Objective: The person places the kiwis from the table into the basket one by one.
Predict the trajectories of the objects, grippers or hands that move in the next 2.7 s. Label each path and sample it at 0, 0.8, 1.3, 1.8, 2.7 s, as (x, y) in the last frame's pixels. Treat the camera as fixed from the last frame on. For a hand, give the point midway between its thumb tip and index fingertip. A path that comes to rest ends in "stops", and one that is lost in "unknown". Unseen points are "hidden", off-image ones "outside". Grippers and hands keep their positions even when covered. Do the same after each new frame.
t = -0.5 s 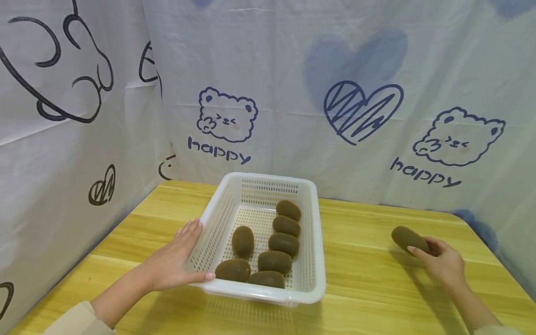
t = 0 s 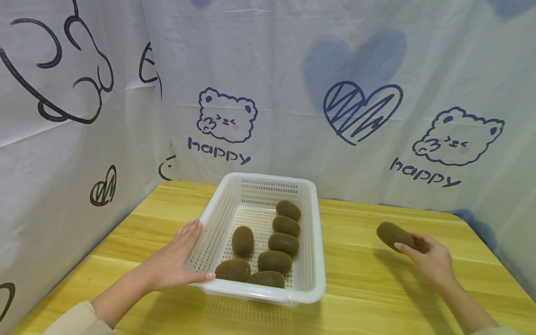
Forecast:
brown kiwi: (395, 236) (369, 232) (353, 228) (326, 220) (279, 221)
right hand: (393, 235) (368, 229) (354, 224) (328, 216) (281, 219)

